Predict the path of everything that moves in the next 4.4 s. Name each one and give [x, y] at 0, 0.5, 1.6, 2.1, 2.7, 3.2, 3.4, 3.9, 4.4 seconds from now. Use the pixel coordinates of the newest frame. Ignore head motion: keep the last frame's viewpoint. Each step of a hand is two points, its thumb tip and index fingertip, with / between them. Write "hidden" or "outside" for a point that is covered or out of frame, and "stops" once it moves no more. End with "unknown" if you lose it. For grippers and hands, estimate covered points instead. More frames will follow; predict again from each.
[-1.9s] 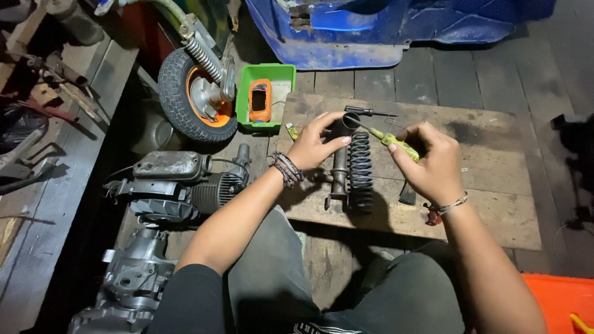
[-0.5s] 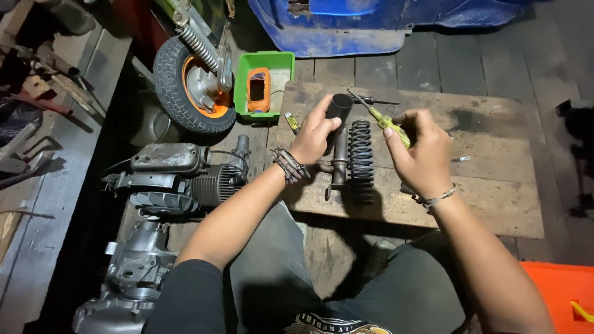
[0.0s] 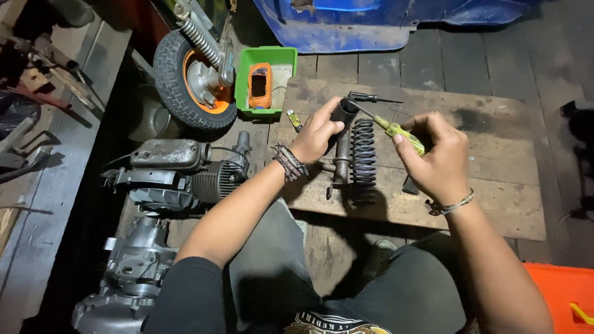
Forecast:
black plastic tube sleeve: [343, 114] [344, 113] [348, 116] [336, 111] [347, 113] [334, 108] [332, 108] [326, 120] [324, 135]
yellow-handled screwdriver-like tool: [395, 131] [395, 130] [388, 127] [391, 129] [383, 125] [401, 123] [401, 123] [372, 145] [372, 160]
left hand: [340, 124]/[353, 107] [346, 128]/[355, 110] [351, 125]/[361, 106] [335, 123]/[346, 102] [349, 122]/[359, 103] [336, 116]/[346, 99] [335, 115]/[344, 98] [335, 131]/[331, 117] [330, 148]/[327, 132]
right hand: [396, 135]/[405, 128] [397, 134]/[405, 126] [390, 135]/[401, 124] [394, 135]/[402, 128] [385, 132]/[396, 122] [400, 127]/[410, 118] [403, 127]/[412, 118] [374, 154]/[377, 144] [377, 156]/[381, 159]

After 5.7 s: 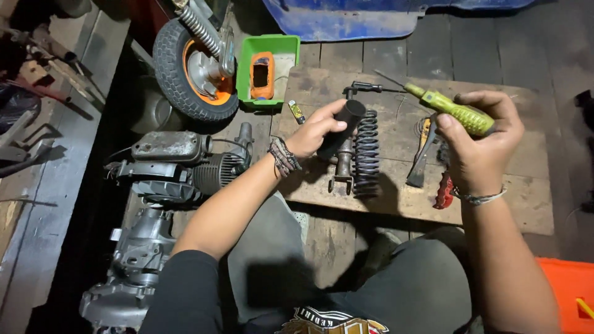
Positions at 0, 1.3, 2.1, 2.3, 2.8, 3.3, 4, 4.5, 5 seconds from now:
black plastic tube sleeve: [343, 125] [343, 132] [339, 126] [342, 125] [345, 130] [348, 131] [346, 134] [350, 133] [348, 137]
yellow-handled screwdriver-like tool: [441, 104] [416, 147] [412, 141] [405, 144] [413, 143] [415, 137] [417, 141] stops
left hand: [345, 124]/[360, 110] [361, 152]/[359, 141] [356, 142]/[350, 126] [356, 139]/[356, 123] [364, 144]/[358, 130] [364, 145]/[359, 132] [364, 148]/[359, 134] [367, 148]/[363, 134] [362, 153]/[363, 131]
right hand: [442, 113]/[465, 104] [406, 146]/[431, 139] [404, 141]/[428, 134] [394, 145]/[421, 138] [405, 145]/[432, 138] [412, 135]/[437, 129] [423, 136]/[447, 134] [422, 143]/[457, 136] [431, 138]/[457, 132]

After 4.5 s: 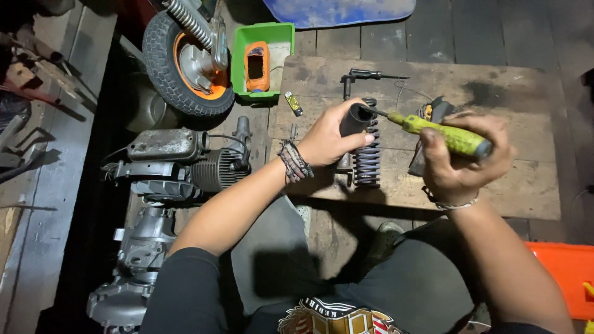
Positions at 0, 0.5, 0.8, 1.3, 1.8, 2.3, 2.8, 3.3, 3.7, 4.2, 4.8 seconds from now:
black plastic tube sleeve: [355, 121] [353, 126] [350, 126] [350, 119] [348, 117] [348, 111] [348, 115] [345, 108] [348, 118] [352, 118] [346, 116]
yellow-handled screwdriver-like tool: [429, 130] [429, 126] [424, 125] [415, 133] [402, 145] [386, 142] [399, 148] [392, 141] [394, 150] [388, 158] [392, 150]
left hand: [373, 136]/[369, 122] [367, 141]/[369, 119] [364, 140]/[363, 125] [366, 135]/[362, 122] [366, 129]/[368, 112] [363, 122]/[362, 109] [363, 127]/[359, 115] [362, 118]/[359, 104] [359, 131]/[359, 112] stops
right hand: [430, 129]/[467, 120] [439, 124]/[467, 117] [428, 122]/[456, 115] [410, 137]/[448, 126] [389, 159]/[414, 147] [385, 137]/[401, 142] [390, 166]/[415, 151] [375, 163]/[401, 147] [381, 161]/[404, 153] [373, 150]/[378, 154] [381, 149]/[382, 144]

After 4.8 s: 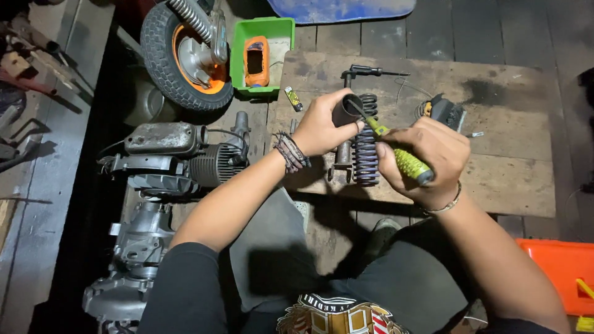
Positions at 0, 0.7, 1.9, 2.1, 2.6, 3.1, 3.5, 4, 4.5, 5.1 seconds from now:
black plastic tube sleeve: [346, 111] [345, 104] [342, 101] [351, 114] [350, 109] [336, 95] [347, 105] [340, 99] [340, 91] [342, 98]
yellow-handled screwdriver-like tool: [392, 144] [395, 137] [389, 132] [391, 130] [386, 130] [406, 123] [390, 132] [390, 131] [370, 121] [391, 132]
left hand: [358, 124]/[359, 111] [354, 118]/[354, 106] [355, 115]/[351, 103] [355, 128]/[355, 111] [359, 123]/[351, 110] [350, 107]/[345, 95] [358, 117]/[354, 102] [353, 109]/[348, 96] [352, 102]/[348, 87] [361, 109]/[354, 92]
right hand: [381, 144]/[382, 139] [384, 142]/[385, 136] [375, 138]/[376, 130] [381, 131]/[380, 127] [377, 129]/[379, 126] [396, 131]/[400, 122] [377, 137]/[381, 129] [378, 140]/[380, 132] [369, 135]/[368, 130] [378, 140]/[376, 129]

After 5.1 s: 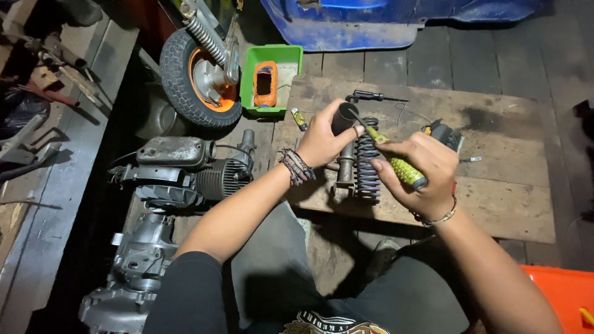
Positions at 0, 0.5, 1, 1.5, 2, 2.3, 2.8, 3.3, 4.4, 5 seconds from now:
black plastic tube sleeve: [343, 120] [338, 114] [350, 130] [342, 120] [343, 122] [348, 131] [345, 124] [347, 126] [351, 120] [352, 133]
yellow-handled screwdriver-like tool: [388, 151] [364, 144] [385, 152] [374, 156] [390, 160] [392, 156] [380, 150] [381, 155] [397, 147] [386, 160]
left hand: [362, 130]/[355, 114] [350, 126]/[352, 112] [363, 142]/[359, 129] [356, 132]/[351, 121] [360, 133]/[353, 121] [363, 145]/[358, 134] [366, 139]/[359, 131] [358, 137]/[356, 124] [361, 137]/[360, 118] [360, 147]/[362, 128]
right hand: [376, 158]/[374, 148] [357, 162]/[357, 150] [370, 159]/[371, 148] [363, 154]/[368, 153] [374, 168]/[370, 157] [378, 158]/[374, 147] [366, 159]/[365, 151] [363, 160]/[367, 154] [384, 146]/[389, 145] [374, 163]/[370, 157]

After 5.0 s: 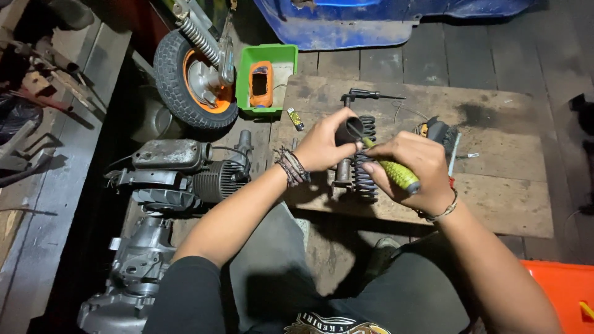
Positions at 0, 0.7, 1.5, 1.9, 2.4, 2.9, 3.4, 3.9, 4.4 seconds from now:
black plastic tube sleeve: [348, 132] [345, 124] [348, 128] [338, 122] [342, 123] [342, 120] [347, 132] [340, 117] [344, 125]
left hand: [356, 146]/[359, 126] [357, 139]/[354, 120] [357, 141]/[351, 121] [352, 136]/[347, 121] [352, 137]/[351, 119] [355, 136]/[354, 119] [357, 148]/[361, 129] [353, 129]/[348, 112] [357, 140]/[356, 121]
right hand: [370, 161]/[366, 155] [372, 156]/[370, 150] [371, 148]/[367, 140] [369, 148]/[370, 141] [372, 157]/[372, 150] [359, 154]/[365, 152] [367, 163]/[364, 155] [367, 151]/[374, 150] [369, 162]/[367, 154]

